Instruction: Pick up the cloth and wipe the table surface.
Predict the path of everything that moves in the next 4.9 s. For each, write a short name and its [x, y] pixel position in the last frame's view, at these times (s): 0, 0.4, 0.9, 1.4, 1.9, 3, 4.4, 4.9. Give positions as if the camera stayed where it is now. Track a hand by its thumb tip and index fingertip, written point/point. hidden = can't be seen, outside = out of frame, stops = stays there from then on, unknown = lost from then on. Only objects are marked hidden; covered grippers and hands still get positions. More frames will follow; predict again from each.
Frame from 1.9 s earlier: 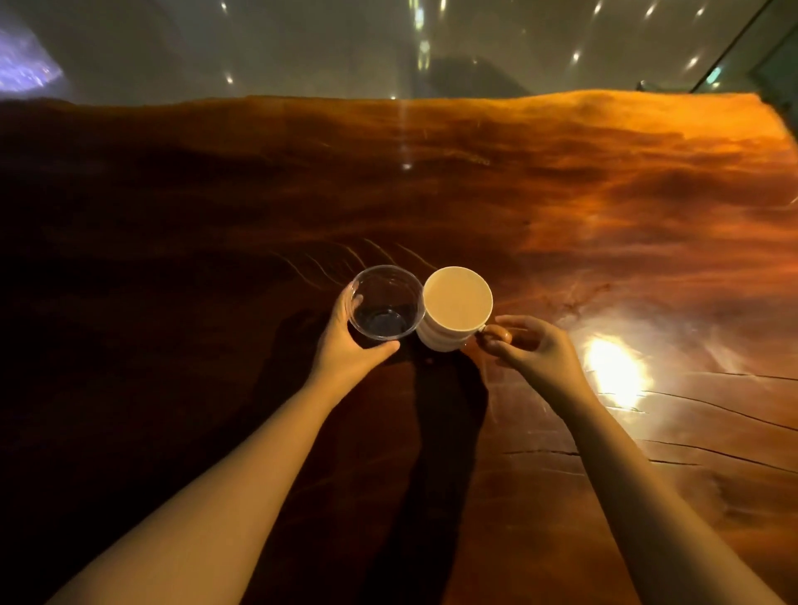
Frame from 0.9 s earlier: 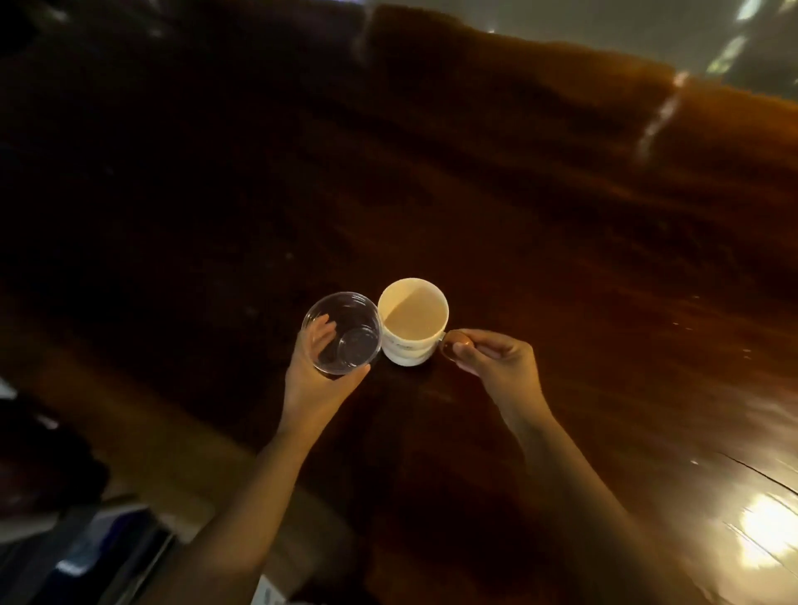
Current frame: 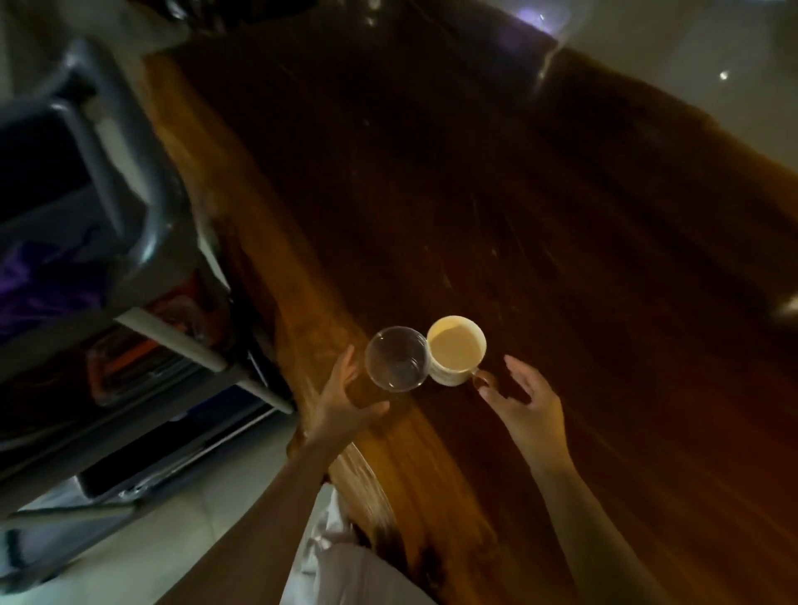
purple cloth: [47, 284] [47, 284] [69, 300] [95, 270] [543, 284] outside outside [746, 537]
left hand: [393, 407]/[359, 343] [249, 362]/[225, 307] [43, 331]/outside [39, 292]/[20, 246] [528, 327]/[558, 266] outside [764, 406]/[771, 370] [765, 404]/[771, 369]
right hand: [480, 388]/[504, 353] [290, 340]/[298, 289] [28, 293]/outside [69, 269]/[48, 239] [578, 333]/[583, 273] outside outside [760, 513]/[786, 486]

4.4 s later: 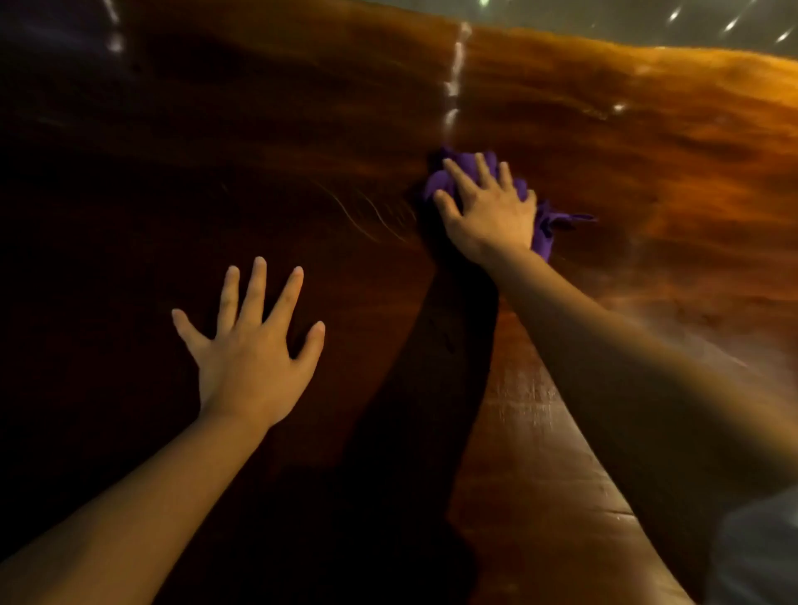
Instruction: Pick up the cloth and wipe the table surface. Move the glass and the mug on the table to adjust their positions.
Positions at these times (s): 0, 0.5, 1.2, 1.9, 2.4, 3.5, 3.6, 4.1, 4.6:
purple cloth: [491, 203] [445, 461] [437, 468] outside hidden hidden hidden hidden hidden
left hand: [319, 324]/[295, 268] [316, 321]/[292, 267] [407, 565]/[451, 517] unknown
right hand: [434, 195]/[447, 160] [375, 514]/[377, 438] outside/[472, 548] unknown

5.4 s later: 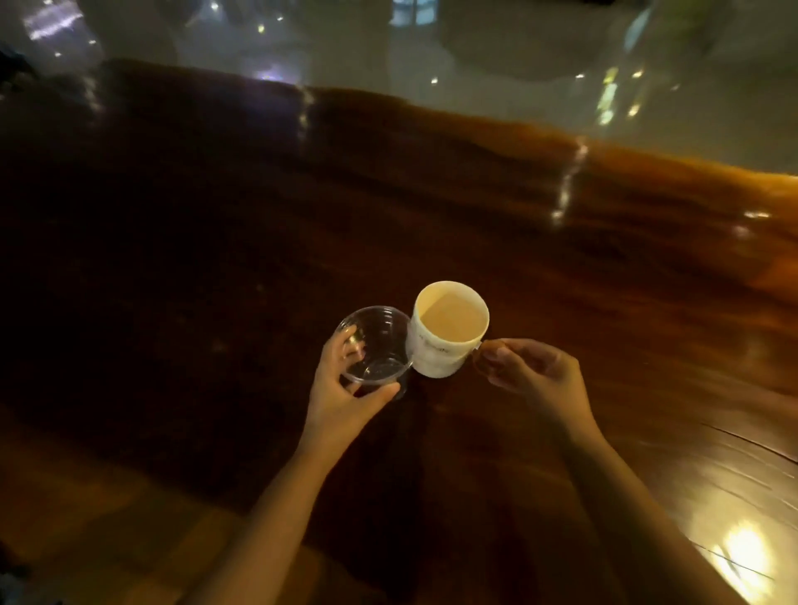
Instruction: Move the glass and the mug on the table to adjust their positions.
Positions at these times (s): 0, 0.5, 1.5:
clear plastic glass: [377, 349] [613, 282] [649, 278]
white mug with brown handle: [446, 328] [749, 302] [753, 306]
left hand: [397, 390]/[356, 323] [618, 314]/[594, 252] [656, 303]/[632, 249]
right hand: [498, 349]/[490, 342] [788, 323]/[780, 320] [793, 316]/[776, 316]

